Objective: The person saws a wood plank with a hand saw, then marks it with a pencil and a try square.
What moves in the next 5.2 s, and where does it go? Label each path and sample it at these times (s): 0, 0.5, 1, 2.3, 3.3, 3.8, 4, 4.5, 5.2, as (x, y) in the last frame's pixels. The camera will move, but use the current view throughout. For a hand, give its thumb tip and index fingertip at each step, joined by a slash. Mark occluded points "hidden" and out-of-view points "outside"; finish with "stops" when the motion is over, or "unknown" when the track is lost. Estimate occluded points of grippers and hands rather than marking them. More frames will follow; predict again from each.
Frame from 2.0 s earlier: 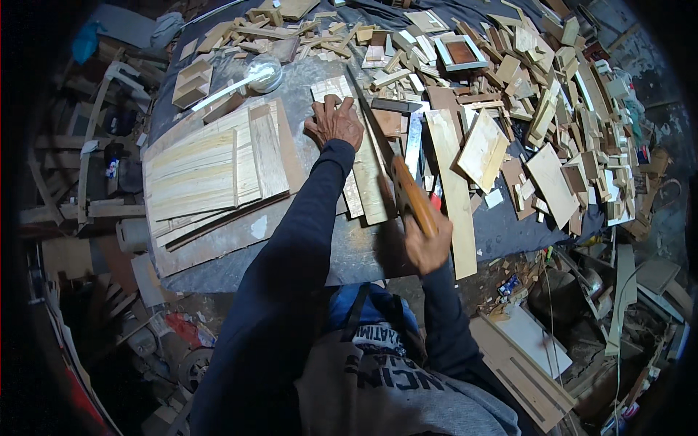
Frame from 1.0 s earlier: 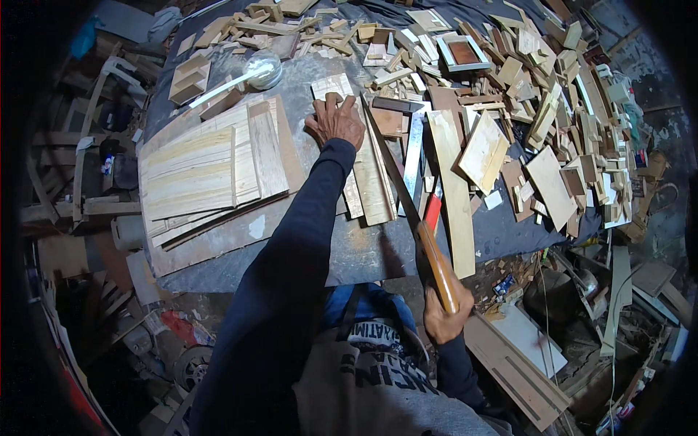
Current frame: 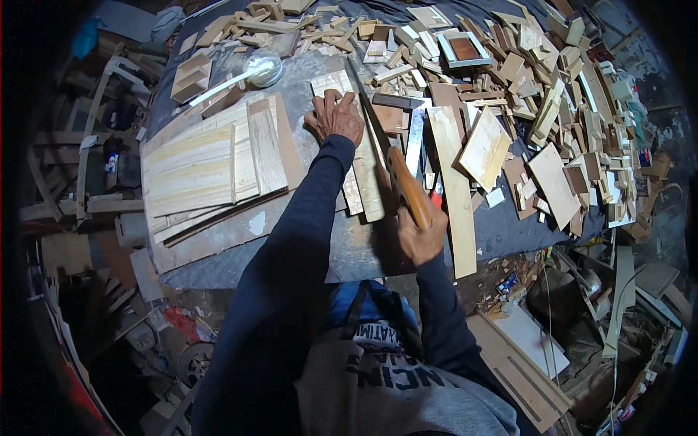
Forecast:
hand saw with wooden handle: (386, 150) (389, 182) (408, 216) (408, 153) (456, 177) (435, 164) (414, 173) (440, 180) (425, 183)
pale wood plank: (364, 160) (364, 160) (364, 160) (360, 149) (368, 99) (378, 149) (354, 156) (348, 153) (361, 149)
left hand: (347, 110)/(350, 100) (342, 112)/(345, 102) (343, 113)/(346, 101) (363, 108)/(349, 105) (356, 106)/(360, 90) (359, 98)/(354, 101) (343, 110)/(337, 114) (339, 120)/(324, 112) (348, 126)/(333, 103)
right hand: (407, 226)/(414, 192) (415, 249)/(420, 219) (421, 274)/(430, 243) (428, 224)/(427, 217) (476, 267)/(471, 259) (449, 255)/(461, 225) (425, 256)/(443, 224) (447, 254)/(465, 226) (437, 255)/(453, 228)

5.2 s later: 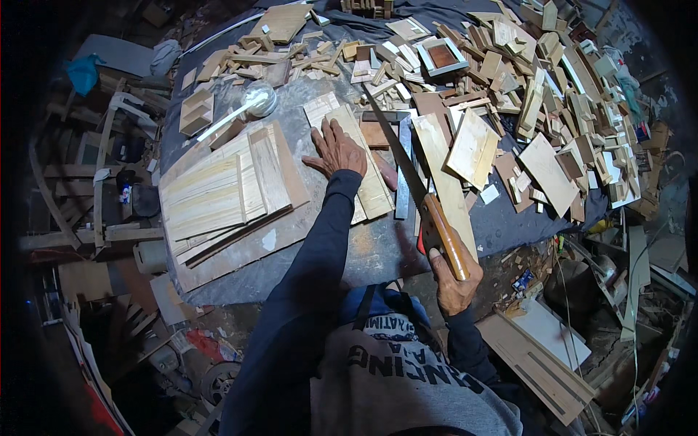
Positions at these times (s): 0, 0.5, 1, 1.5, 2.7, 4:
hand saw with wooden handle: (417, 187) (405, 197) (399, 202) (386, 182) (383, 170) (394, 208)
left hand: (348, 142)/(332, 123) (347, 136)/(335, 117) (346, 134)/(336, 114) stops
right hand: (434, 253)/(447, 227) (424, 260)/(436, 233) (421, 265)/(430, 238) (409, 242)/(418, 211) (404, 228)/(410, 198) (418, 269)/(424, 237)

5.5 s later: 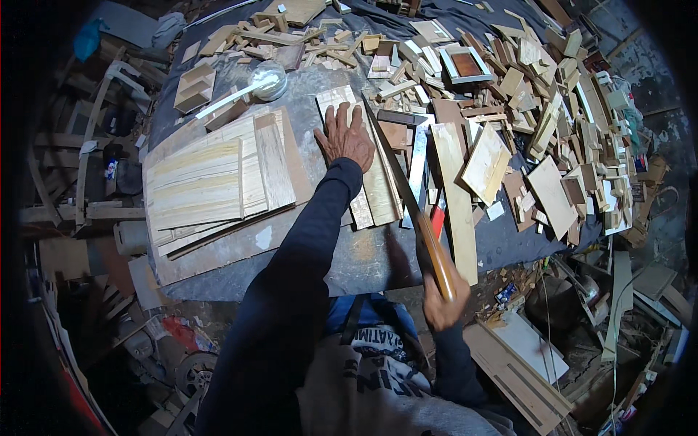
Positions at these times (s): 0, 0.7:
hand saw with wooden handle: (413, 205) (404, 185)
right hand: (427, 263)/(438, 234) (426, 254)/(433, 220)

